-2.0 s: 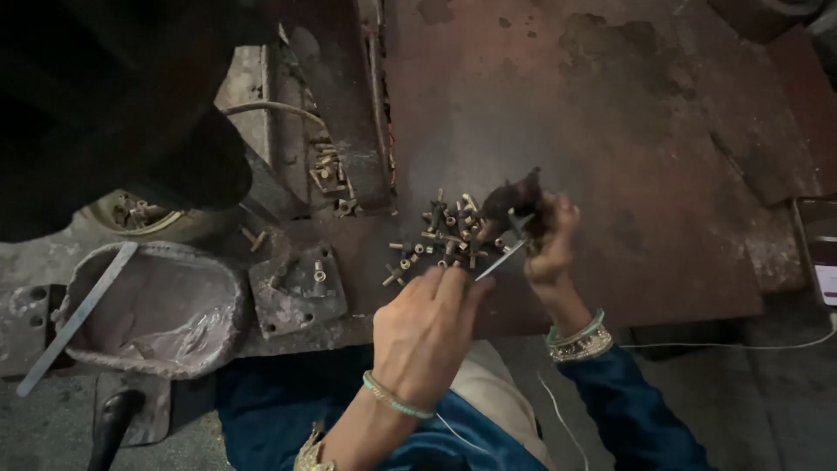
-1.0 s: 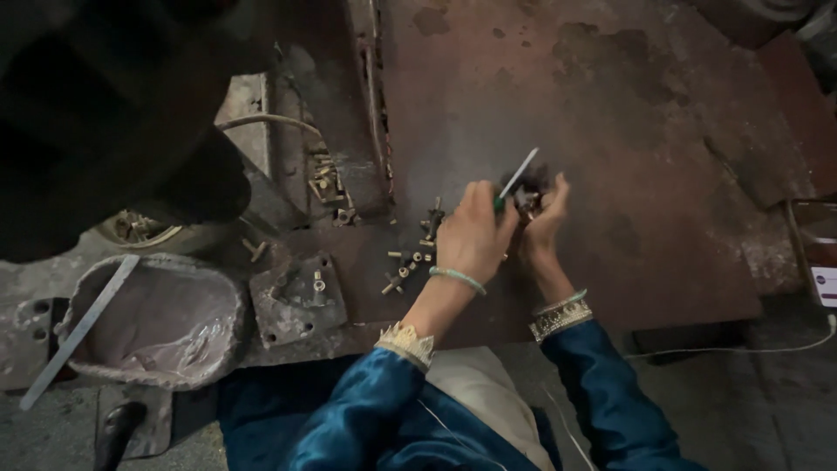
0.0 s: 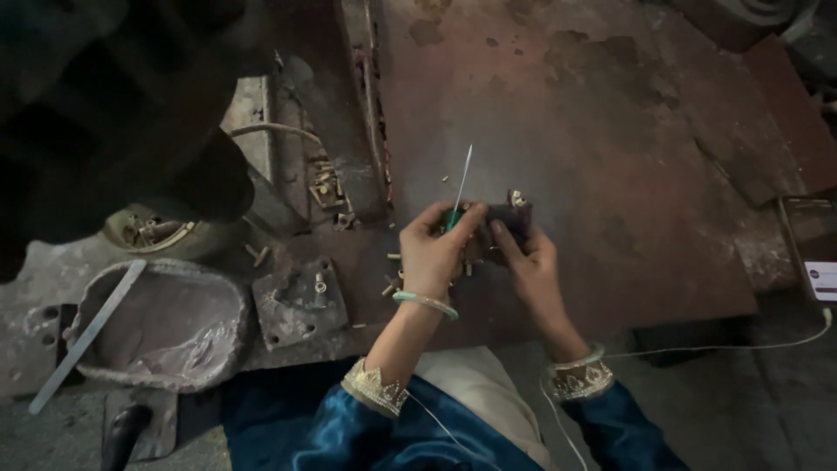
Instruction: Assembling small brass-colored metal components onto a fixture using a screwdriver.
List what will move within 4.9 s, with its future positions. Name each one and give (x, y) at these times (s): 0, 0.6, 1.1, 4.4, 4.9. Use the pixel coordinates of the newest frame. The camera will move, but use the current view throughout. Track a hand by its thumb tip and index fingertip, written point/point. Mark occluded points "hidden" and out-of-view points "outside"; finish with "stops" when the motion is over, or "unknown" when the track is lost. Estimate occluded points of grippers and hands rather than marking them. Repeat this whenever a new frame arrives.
green-handled screwdriver: (456, 207) (491, 248) (484, 265) hidden hidden
dark rag: (507, 222) (529, 223) (519, 236) (552, 253) (549, 254)
brass valve fitting: hidden (523, 236) (513, 262) (551, 277) (546, 278)
left hand: (479, 209)/(476, 211) (518, 252)/(502, 251) (518, 279)/(513, 277) unknown
right hand: (503, 229)/(496, 220) (542, 240)/(513, 235) (545, 252)/(518, 246) (567, 278)/(587, 251) (561, 274)/(581, 251)

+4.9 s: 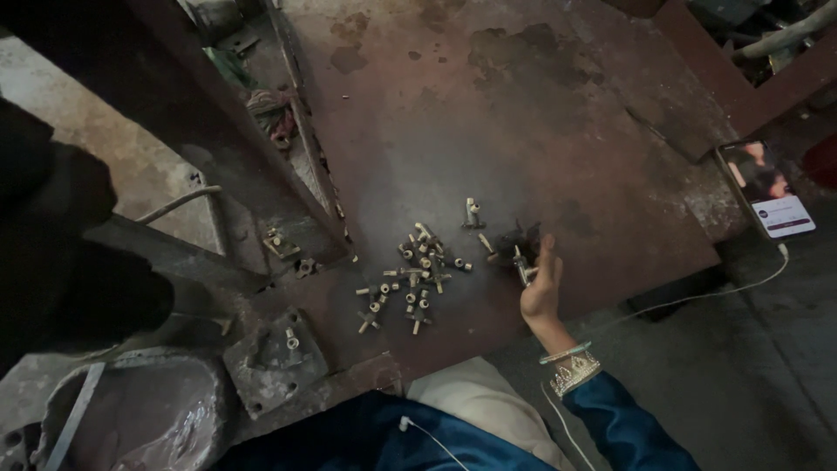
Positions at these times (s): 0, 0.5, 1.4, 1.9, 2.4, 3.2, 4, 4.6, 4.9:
green-handled screwdriver: hidden (53, 462) hidden hidden (290, 388) (440, 305) (434, 305) (441, 309) (440, 319)
dark rag: (519, 243) (516, 239) (518, 235) (519, 238) (496, 238) (469, 248) (463, 250) (468, 245) (460, 248)
brass valve fitting: (522, 267) (521, 263) (522, 259) (523, 261) (513, 258) (494, 272) (489, 277) stops
right hand: (535, 260)/(548, 234) (534, 258)/(547, 231) (537, 243)/(526, 235) (534, 255)/(547, 230) (554, 221)/(489, 233) (527, 224)/(465, 249) (518, 228)/(461, 254) (513, 238)/(472, 239) (510, 229)/(462, 236)

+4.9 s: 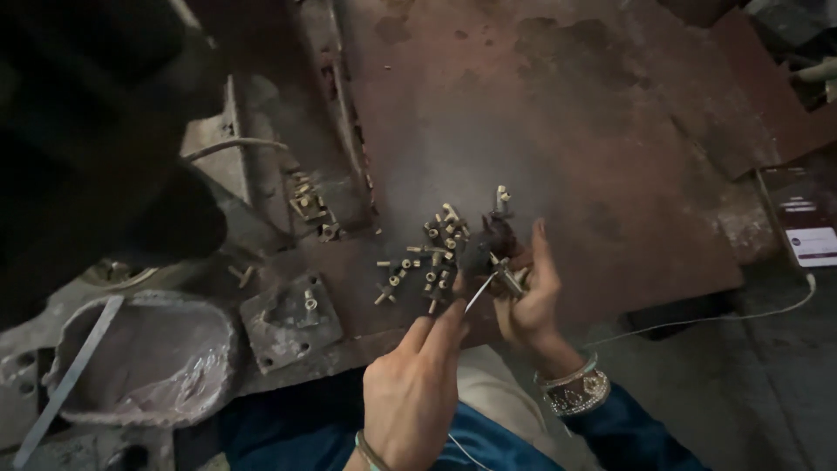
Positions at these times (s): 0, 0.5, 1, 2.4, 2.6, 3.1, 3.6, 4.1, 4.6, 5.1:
green-handled screwdriver: (464, 311) (441, 317) (433, 314) (405, 318) (401, 318) (404, 318) (416, 325) (425, 326) stops
dark rag: (487, 245) (476, 238) (464, 241) (443, 242) (440, 245) (443, 244) (445, 243) (451, 244) stops
brass valve fitting: (507, 277) (500, 267) (491, 267) (474, 262) (472, 264) (472, 264) (474, 265) (479, 267) stops
left hand: (456, 337)/(459, 305) (451, 329)/(438, 304) (437, 342)/(435, 307) (397, 349)/(405, 306) (392, 348)/(402, 303) (395, 343)/(403, 301) (419, 343)/(410, 320) (432, 335)/(414, 323) (431, 332)/(416, 328) (428, 332)/(415, 333)
right hand: (541, 232)/(490, 233) (533, 221)/(485, 229) (518, 219)/(469, 222) (487, 218)/(438, 236) (483, 219)/(437, 237) (486, 219)/(437, 244) (494, 219)/(439, 237) (500, 220)/(456, 236) (502, 220)/(468, 241) (499, 220)/(454, 236)

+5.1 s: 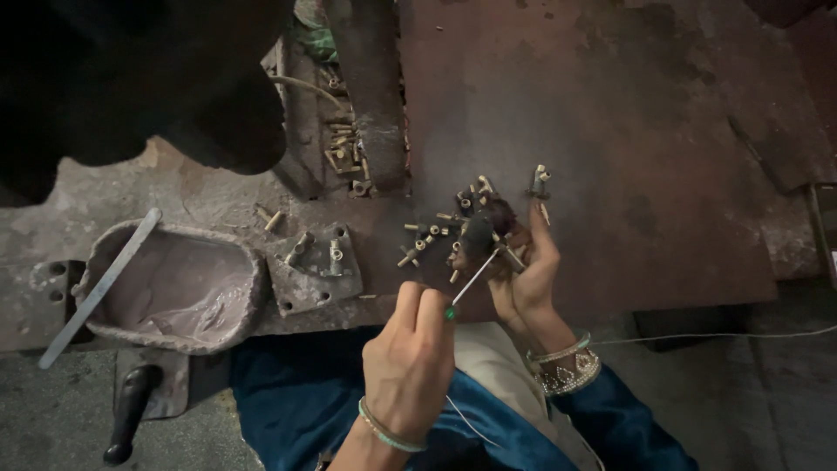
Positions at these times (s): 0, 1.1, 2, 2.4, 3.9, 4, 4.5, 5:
green-handled screwdriver: (454, 302) (429, 290) (413, 276) (389, 266) (436, 284) stops
dark rag: (485, 228) (555, 144) (503, 189) (482, 214) (465, 230) (472, 231) (453, 238) (468, 230)
brass valve fitting: (509, 255) (530, 193) (515, 193) (507, 192) stops
brass valve fitting: hidden hidden (472, 219) (445, 252) (463, 263) (465, 260) (467, 259) (494, 258)
left hand: (456, 308)/(443, 307) (430, 301)/(420, 294) (445, 276)/(421, 272) (420, 268)/(423, 275) (460, 277)/(467, 283) (465, 279)/(472, 286) (474, 280)/(471, 281) (443, 303)/(438, 269)
right hand: (539, 206)/(489, 217) (539, 143)/(551, 143) (477, 235)/(480, 186) (467, 251)/(464, 221) (509, 243)/(469, 227) (515, 238)/(468, 223) (524, 232)/(451, 229) (535, 214)/(468, 209)

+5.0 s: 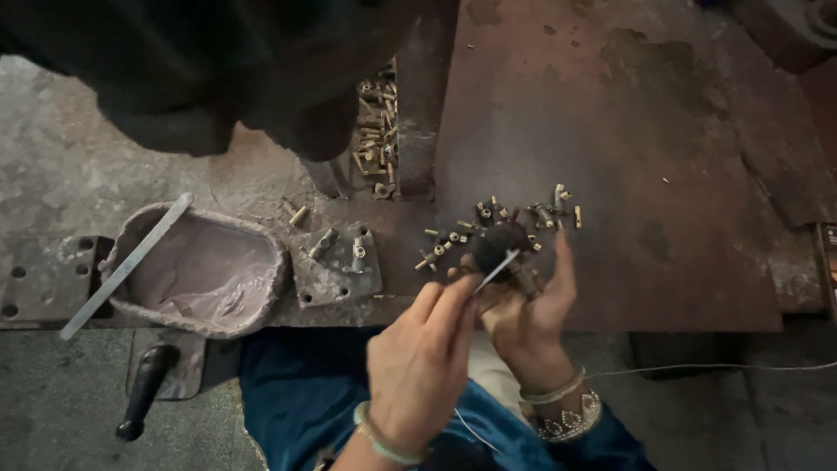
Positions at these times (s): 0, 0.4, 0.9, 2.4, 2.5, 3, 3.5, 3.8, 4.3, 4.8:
green-handled screwdriver: (473, 292) (464, 303) (458, 301) (466, 307) (465, 306) (464, 306) (468, 304) (465, 313) stops
left hand: (475, 313)/(472, 280) (447, 338)/(472, 289) (438, 339)/(467, 290) (457, 340)/(460, 301) (457, 339)/(460, 299) (458, 334)/(460, 298) (470, 335)/(464, 299) (470, 335)/(460, 320) (467, 334)/(455, 311) (477, 331)/(459, 307)
right hand: (566, 236)/(500, 225) (567, 236)/(505, 222) (561, 236)/(492, 234) (557, 219)/(495, 218) stops

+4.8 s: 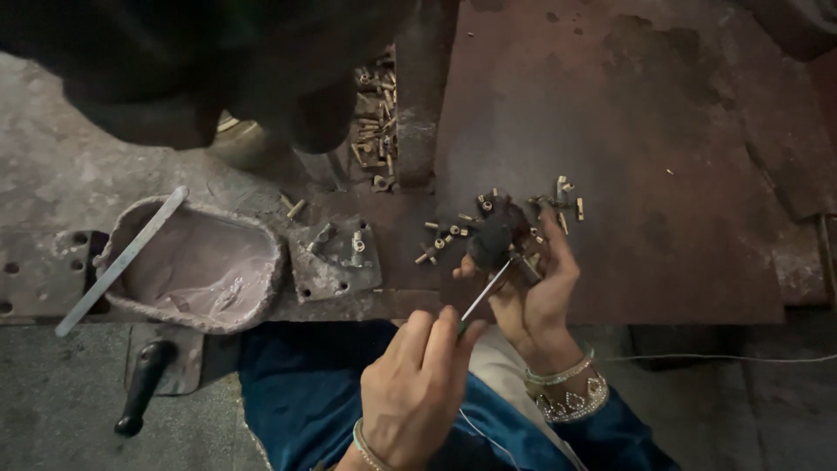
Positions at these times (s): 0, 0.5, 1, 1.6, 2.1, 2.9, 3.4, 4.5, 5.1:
green-handled screwdriver: (464, 318) (468, 317) (470, 316) (470, 313) (470, 309) (456, 272) (463, 284) (485, 255) (493, 276)
dark rag: (497, 237) (502, 235) (502, 236) (501, 233) (498, 233) (602, 183) (611, 176) (530, 230) (530, 241)
brass valve fitting: (524, 266) (529, 266) (529, 266) (528, 265) (525, 263) (618, 196) (615, 190) (604, 195) (604, 195)
brass valve fitting: hidden hidden hidden hidden hidden hidden hidden (517, 240) (523, 265)
left hand: (474, 330)/(456, 306) (477, 330)/(459, 299) (482, 329)/(463, 308) (474, 328)/(458, 294) (462, 333)/(457, 297) (469, 278)/(457, 275) (474, 289)/(459, 289) (512, 254)/(514, 248) (518, 276)/(521, 278)
right hand: (552, 216)/(492, 222) (555, 216)/(500, 214) (553, 216)/(496, 217) (554, 214)/(496, 216) (551, 215)/(494, 214) (643, 180)/(602, 171) (656, 170)/(628, 159) (542, 253)/(523, 239) (559, 251)/(528, 238)

